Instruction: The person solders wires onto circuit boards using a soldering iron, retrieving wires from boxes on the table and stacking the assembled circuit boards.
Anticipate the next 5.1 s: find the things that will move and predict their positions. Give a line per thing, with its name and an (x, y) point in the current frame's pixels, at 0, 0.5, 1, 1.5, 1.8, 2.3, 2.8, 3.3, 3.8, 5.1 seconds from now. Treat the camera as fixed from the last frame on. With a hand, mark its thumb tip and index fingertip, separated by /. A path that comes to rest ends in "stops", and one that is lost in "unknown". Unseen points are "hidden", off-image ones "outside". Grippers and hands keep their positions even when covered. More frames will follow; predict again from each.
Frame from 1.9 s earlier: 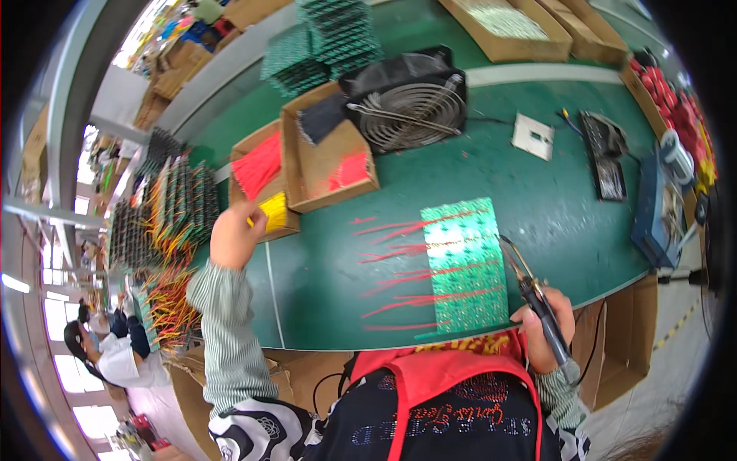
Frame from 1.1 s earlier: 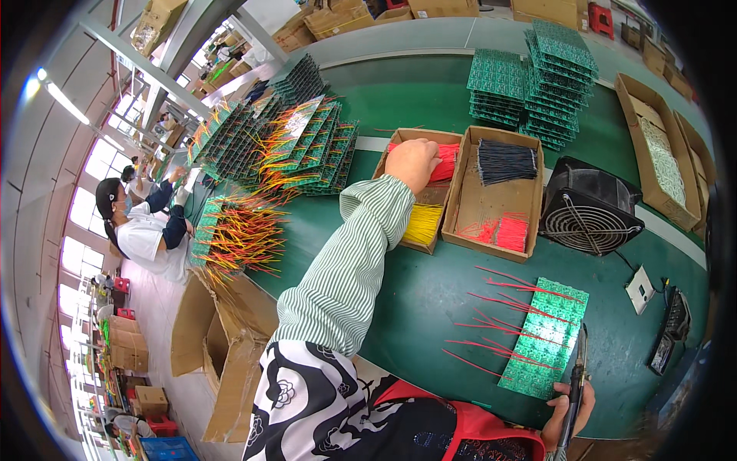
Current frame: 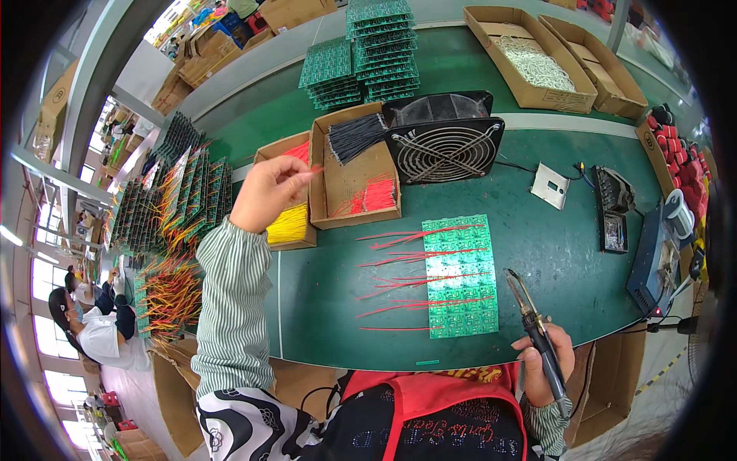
soldering iron: (538, 335) (541, 341) (533, 369) (525, 365) (528, 365) (541, 367) (537, 363) (550, 366) (540, 365) (552, 362)
small bunch of red wires: (306, 174) (315, 188) (446, 325) (444, 324) (444, 325) (461, 322) (464, 322) (465, 320) (465, 321) (481, 321)
left hand: (310, 179)/(309, 181) (320, 193)/(317, 193) (441, 329)/(438, 324) (441, 327)/(437, 323) (440, 327)/(437, 325) (455, 322)/(453, 319) (461, 326)/(458, 321) (461, 325)/(458, 320) (460, 324)/(458, 320) (476, 323)/(473, 319)
right hand: (527, 351)/(540, 330) (527, 354)/(546, 337) (516, 371)/(528, 359) (506, 364)/(519, 353) (510, 366)/(522, 354) (524, 367)/(535, 357) (521, 364)/(530, 352) (535, 365)/(545, 355) (525, 365)/(535, 355) (537, 361)/(546, 351)

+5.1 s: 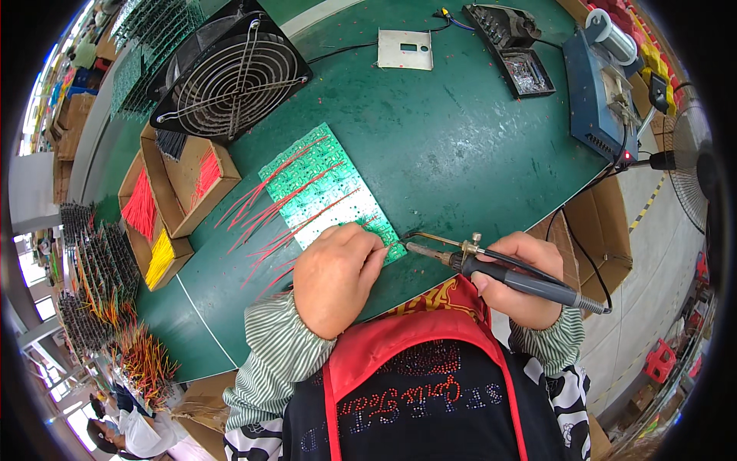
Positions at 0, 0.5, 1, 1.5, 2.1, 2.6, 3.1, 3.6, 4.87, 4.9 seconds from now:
soldering iron: (500, 272) (504, 267) (485, 246) (480, 236) (467, 227) (479, 232) (487, 235) (474, 226) (394, 197) (394, 197)
small bunch of red wires: (385, 249) (385, 248) (320, 288) stops
bunch of yellow wires: hidden hidden hidden hidden (160, 238) (154, 238) (160, 290) (244, 174) (271, 205) (271, 205)
left hand: (379, 254)/(372, 251) (379, 253)/(373, 249) (273, 298)/(269, 293) (174, 249)/(167, 235) (158, 240)/(154, 236) (149, 239)/(146, 234) (195, 272)/(193, 270) (246, 182)/(240, 174) (286, 207)/(280, 201) (286, 207)/(280, 201)
right hand: (478, 279)/(486, 259) (483, 276)/(494, 255) (457, 254)/(468, 231) (454, 239)/(462, 219) (442, 234)/(450, 212) (453, 239)/(459, 217) (461, 239)/(469, 220) (446, 232)/(454, 211) (363, 205)/(369, 189) (363, 205)/(370, 189)

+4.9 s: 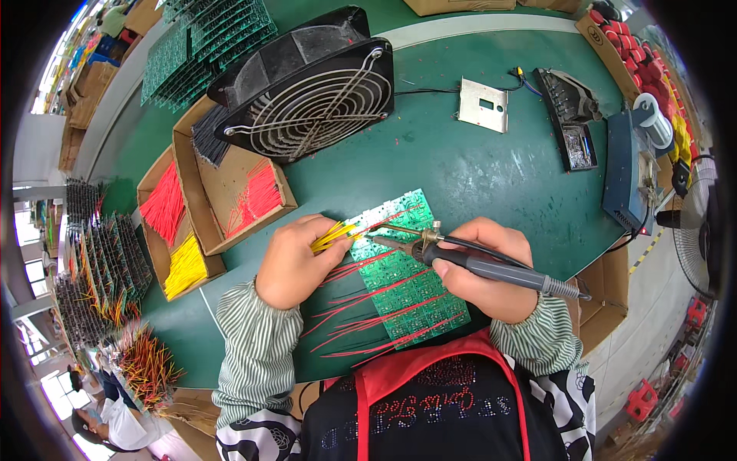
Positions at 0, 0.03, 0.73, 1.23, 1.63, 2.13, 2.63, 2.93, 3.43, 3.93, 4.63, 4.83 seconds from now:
soldering iron: (470, 263) (469, 263) (494, 262) (491, 255) (501, 252) (513, 250) (509, 248) (519, 249) (530, 246) (533, 246) (483, 297) (479, 294)
bunch of yellow wires: (328, 239) (328, 239) (249, 212) (355, 228) (344, 229) (376, 219) (376, 220) (374, 219) (398, 209) (397, 210) (346, 269) (344, 268)
left hand: (345, 244)/(337, 235) (345, 244)/(337, 235) (261, 213)/(250, 209) (364, 237)/(358, 227) (356, 233)/(349, 225) (386, 227)/(379, 217) (386, 228)/(379, 219) (384, 228)/(376, 220) (406, 218)/(399, 209) (406, 218)/(397, 208) (358, 273)/(352, 263) (355, 273)/(348, 264)
right hand: (441, 265)/(447, 250) (441, 265)/(447, 250) (464, 266)/(472, 247) (462, 256)/(469, 239) (473, 257)/(482, 239) (484, 249)/(491, 235) (481, 250)/(488, 235) (489, 252)/(499, 237) (502, 245)/(510, 232) (507, 247)/(516, 233) (454, 300)/(464, 282) (451, 298)/(461, 280)

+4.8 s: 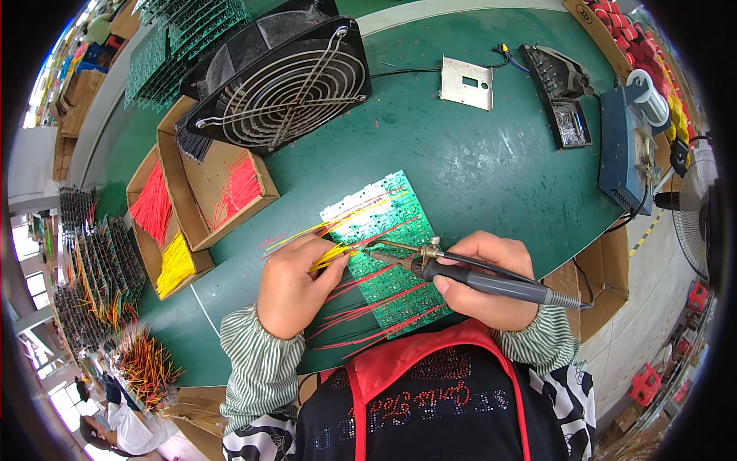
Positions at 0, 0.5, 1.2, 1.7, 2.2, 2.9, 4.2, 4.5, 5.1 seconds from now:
soldering iron: (470, 279) (482, 278) (489, 271) (500, 271) (514, 266) (518, 264) (534, 263) (506, 304) (478, 305)
bunch of yellow wires: (329, 257) (300, 250) (353, 249) (351, 248) (375, 236) (376, 235) (384, 226) (336, 286) (349, 280)
left hand: (341, 261)/(334, 253) (307, 252)/(299, 245) (363, 253)/(354, 245) (356, 255)/(350, 246) (381, 244)/(376, 235) (383, 242)/(376, 235) (386, 233)/(379, 226) (343, 290)/(336, 281) (355, 288)/(348, 280)
right hand: (440, 284)/(449, 264) (454, 283)/(463, 263) (462, 274)/(470, 255) (474, 275)/(483, 256) (487, 269)/(494, 253) (493, 268)/(501, 249) (512, 268)/(520, 251) (480, 311)/(493, 292) (452, 308)/(461, 293)

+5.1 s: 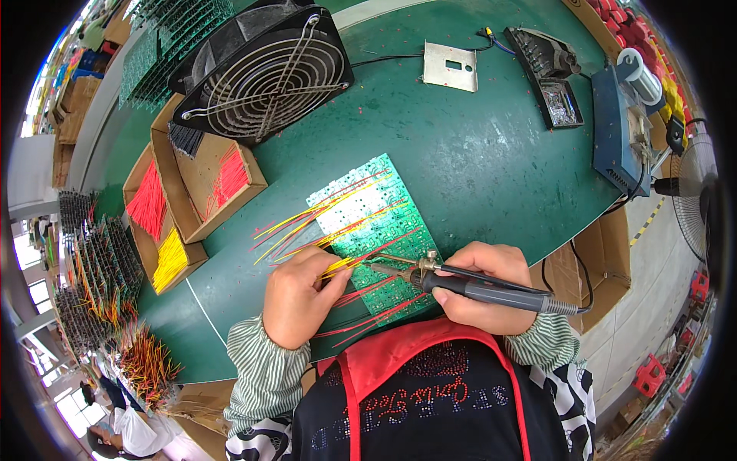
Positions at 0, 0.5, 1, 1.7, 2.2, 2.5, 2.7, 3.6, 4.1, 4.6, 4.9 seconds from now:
soldering iron: (468, 288) (489, 287) (488, 282) (511, 279) (511, 274) (519, 273) (527, 272) (530, 268) (531, 263) (534, 252) (528, 252)
bunch of yellow wires: (337, 267) (277, 257) (356, 257) (359, 258) (373, 252) (294, 244) (356, 232) (402, 238) (399, 233) (253, 264) (202, 303)
left hand: (344, 275)/(336, 268) (284, 258)/(275, 253) (363, 264)/(355, 256) (364, 262)/(358, 257) (379, 252)/(372, 250) (315, 231)/(309, 226) (356, 241)/(350, 234) (410, 239)/(400, 235) (410, 235)/(401, 234) (286, 261)/(284, 252) (234, 296)/(232, 290)
right hand: (440, 291)/(449, 275) (463, 292)/(473, 274) (462, 287)/(471, 269) (486, 282)/(494, 265) (487, 276)/(493, 258) (496, 279)/(504, 260) (504, 276)/(512, 258) (507, 273)/(515, 254) (507, 268)/(517, 249) (528, 251)/(532, 242) (520, 250)/(524, 239)

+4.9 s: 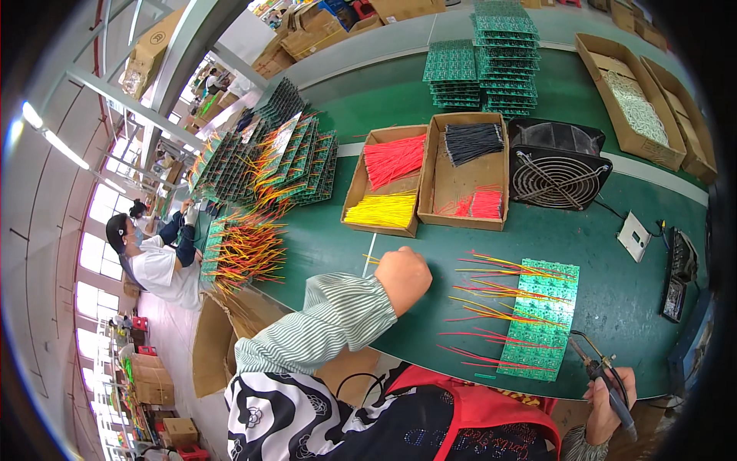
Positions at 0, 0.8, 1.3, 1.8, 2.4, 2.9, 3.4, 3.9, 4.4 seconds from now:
soldering iron: (606, 383) (572, 414) (562, 401) (564, 401) (574, 404) (578, 406) (587, 406) (589, 404) (604, 394)
bunch of yellow wires: (377, 260) (494, 344) (489, 337) (492, 340) (510, 342) (511, 341) (534, 344) (535, 344) hidden
left hand: (406, 278)/(408, 273) (500, 350)/(498, 346) (500, 344)/(499, 339) (501, 345)/(499, 339) (514, 349)/(513, 343) (514, 346)/(512, 341) (530, 349)/(530, 343) (533, 349)/(533, 343) (425, 263)/(423, 263)
right hand: (605, 377)/(608, 374) (559, 409)/(571, 402) (546, 396)/(560, 388) (548, 395)/(560, 387) (560, 398)/(572, 390) (564, 400)/(576, 393) (575, 400)/(585, 394) (576, 399)/(586, 392) (602, 391)/(606, 388)

